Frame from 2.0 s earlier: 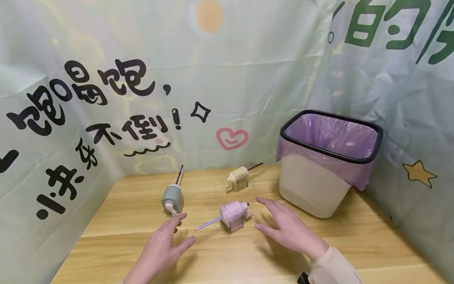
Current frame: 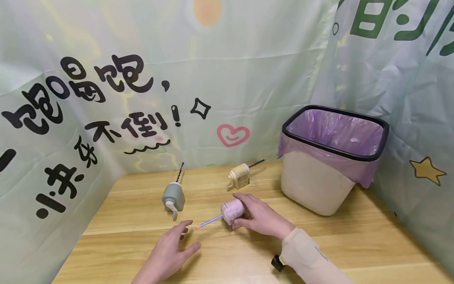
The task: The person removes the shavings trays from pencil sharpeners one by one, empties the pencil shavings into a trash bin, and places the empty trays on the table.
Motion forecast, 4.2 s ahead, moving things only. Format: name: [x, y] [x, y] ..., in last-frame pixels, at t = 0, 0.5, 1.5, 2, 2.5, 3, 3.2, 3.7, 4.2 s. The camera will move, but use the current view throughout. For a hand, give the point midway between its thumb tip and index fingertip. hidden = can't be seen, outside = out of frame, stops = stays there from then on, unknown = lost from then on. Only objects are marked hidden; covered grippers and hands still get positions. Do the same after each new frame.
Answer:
purple pencil sharpener with pencil: [234, 212] [233, 212] [235, 214] [240, 217] [248, 218] [258, 223] [261, 223] [254, 219] [251, 217]
clear shavings tray: [233, 222] [232, 223] [232, 225] [237, 229] [245, 231] [254, 237] [256, 238] [251, 234] [248, 232]
left hand: [200, 235] [202, 236] [199, 233] [202, 233] [209, 230] [221, 230] [227, 230] [237, 226] [243, 223]
right hand: [238, 208] [238, 210] [238, 216] [243, 219] [251, 219] [261, 224] [263, 226] [258, 221] [255, 218]

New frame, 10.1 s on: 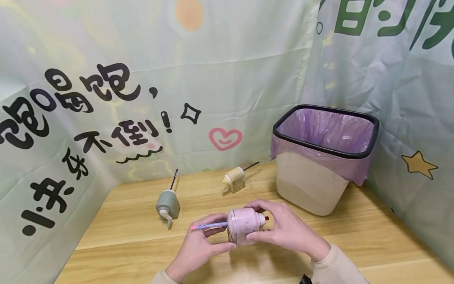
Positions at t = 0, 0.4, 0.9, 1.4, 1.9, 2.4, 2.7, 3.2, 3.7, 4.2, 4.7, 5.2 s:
purple pencil sharpener with pencil: [243, 223] [245, 222] [251, 217] [254, 212] [257, 209] [259, 209] [259, 211] [257, 218] [257, 222] [256, 225] stops
clear shavings tray: [240, 240] [237, 235] [232, 228] stops
left hand: [237, 233] [235, 232] [230, 228] [229, 228] [231, 230] [232, 231] [232, 231] [233, 231] [233, 231] [233, 231] stops
right hand: [248, 225] [249, 223] [255, 217] [258, 213] [261, 210] [263, 210] [262, 212] [263, 219] [261, 223] [259, 226] stops

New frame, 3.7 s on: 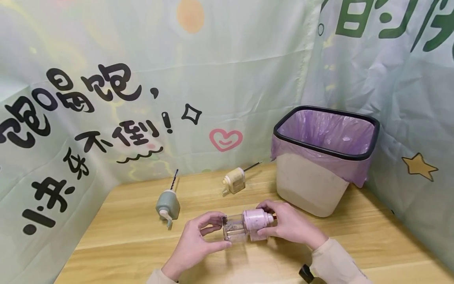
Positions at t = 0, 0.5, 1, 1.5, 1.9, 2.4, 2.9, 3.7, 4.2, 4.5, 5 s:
clear shavings tray: [235, 227] [235, 227] [235, 227] [232, 226] [232, 225] [231, 225] [231, 224] [219, 217] [218, 209] [218, 202] [220, 185]
left hand: [233, 232] [233, 231] [233, 231] [230, 228] [230, 228] [230, 227] [230, 227] [216, 220] [214, 211] [215, 203] [218, 187]
right hand: [261, 224] [259, 227] [258, 229] [257, 229] [257, 229] [257, 229] [256, 222] [280, 189] [328, 163] [346, 156] [375, 144]

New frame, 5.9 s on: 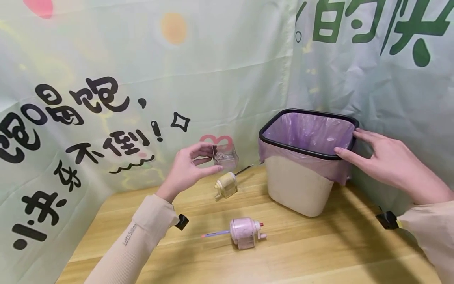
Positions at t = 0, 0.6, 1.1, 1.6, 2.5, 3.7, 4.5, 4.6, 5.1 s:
clear shavings tray: [226, 156] [234, 140] [243, 131] [249, 127] [266, 122] [278, 123] [279, 126] stops
left hand: [223, 158] [232, 141] [242, 132] [250, 128] [269, 120] [281, 121] [284, 119] [285, 119] [288, 122]

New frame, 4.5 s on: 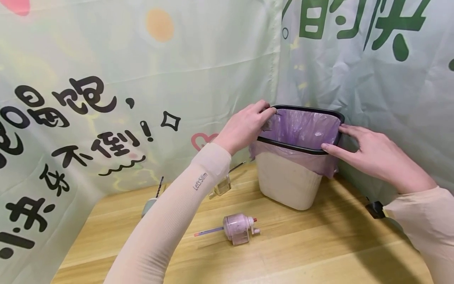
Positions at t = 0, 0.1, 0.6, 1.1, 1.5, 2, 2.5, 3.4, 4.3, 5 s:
clear shavings tray: [268, 122] [268, 122] [268, 125] hidden hidden hidden hidden [233, 130] [222, 159] [211, 179]
left hand: [273, 116] [274, 115] [277, 118] [277, 119] [281, 122] [280, 122] [271, 114] [236, 131] [223, 160] [209, 183]
right hand: [338, 136] [339, 136] [339, 135] [338, 135] [338, 135] [338, 135] [337, 135] [333, 139] [323, 150] [311, 166]

